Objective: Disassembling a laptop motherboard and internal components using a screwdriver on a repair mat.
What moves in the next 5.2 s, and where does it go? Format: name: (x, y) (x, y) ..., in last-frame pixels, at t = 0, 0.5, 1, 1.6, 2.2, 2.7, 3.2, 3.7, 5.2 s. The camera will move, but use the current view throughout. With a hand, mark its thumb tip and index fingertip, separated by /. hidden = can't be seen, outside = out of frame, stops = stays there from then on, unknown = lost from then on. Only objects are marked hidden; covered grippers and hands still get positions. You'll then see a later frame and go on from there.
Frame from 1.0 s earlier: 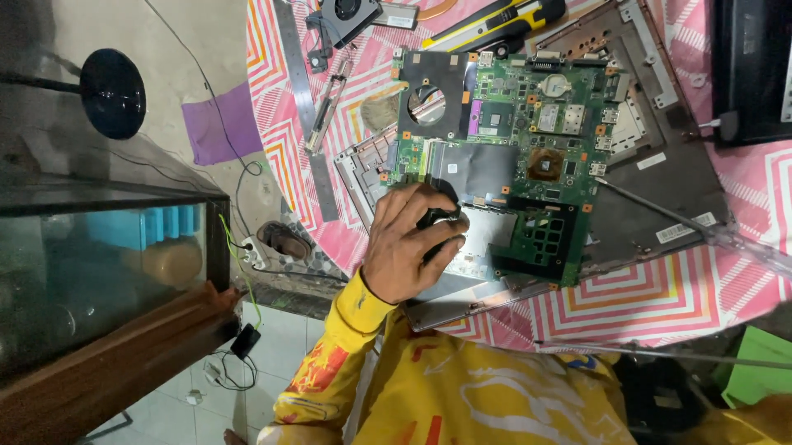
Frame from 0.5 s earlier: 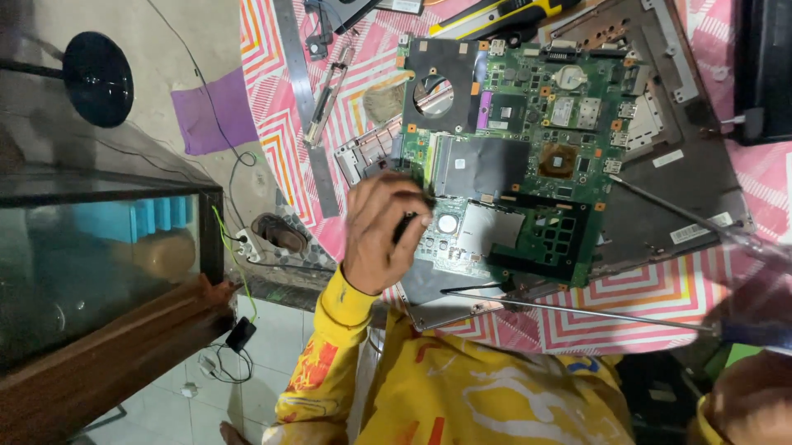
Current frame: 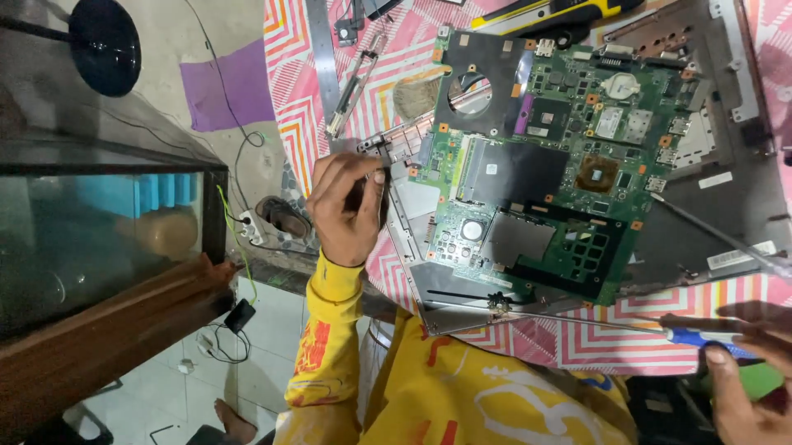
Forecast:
blue-handled screwdriver: (643, 329) (618, 342) (637, 355) stops
clear-handled screwdriver: (749, 251) (749, 251) (749, 251) (749, 251) (749, 251) (749, 251) (749, 251) (749, 251) (760, 280)
square metal card slot cover: (520, 241) (520, 241) (520, 241) (520, 241) (498, 244) (504, 261) (472, 206) outside (414, 11)
left hand: (382, 177)/(382, 165) (413, 215)/(403, 204) (500, 254)/(509, 251) (415, 208)/(416, 202) (347, 193)/(349, 186) (442, 278)/(437, 232) (454, 222)/(456, 216) outside (566, 354)/(576, 340)
right hand: (716, 351)/(743, 338) (679, 332)/(709, 328) (591, 311)/(612, 308) (495, 263)/(508, 212) (489, 267)/(500, 222) (490, 283)/(513, 242) (583, 331)/(644, 296) (757, 332)/(789, 324) (775, 317)/outside

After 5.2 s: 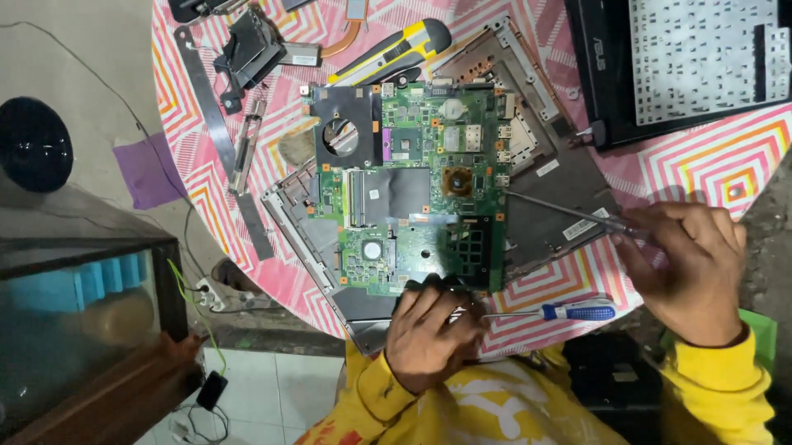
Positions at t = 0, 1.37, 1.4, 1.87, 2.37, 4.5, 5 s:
green laptop motherboard: (415, 189) (395, 198) (394, 198) (380, 207) (407, 220) hidden hidden
blue-handled screwdriver: (530, 314) (484, 317) (486, 316) (586, 249) (586, 237) hidden hidden
clear-handled screwdriver: (596, 220) (583, 195) (583, 195) (583, 195) (583, 195) hidden hidden
left hand: (476, 330)/(478, 315) (340, 259)/(307, 236) (340, 259)/(306, 234) (333, 267)/(301, 247) (337, 279)/(331, 252) (231, 252)/(234, 250) (319, 258)/(302, 222)
right hand: (624, 246)/(631, 216) (524, 330)/(521, 309) (529, 330)/(523, 308) (613, 275)/(624, 266) (601, 260)/(618, 249) unknown

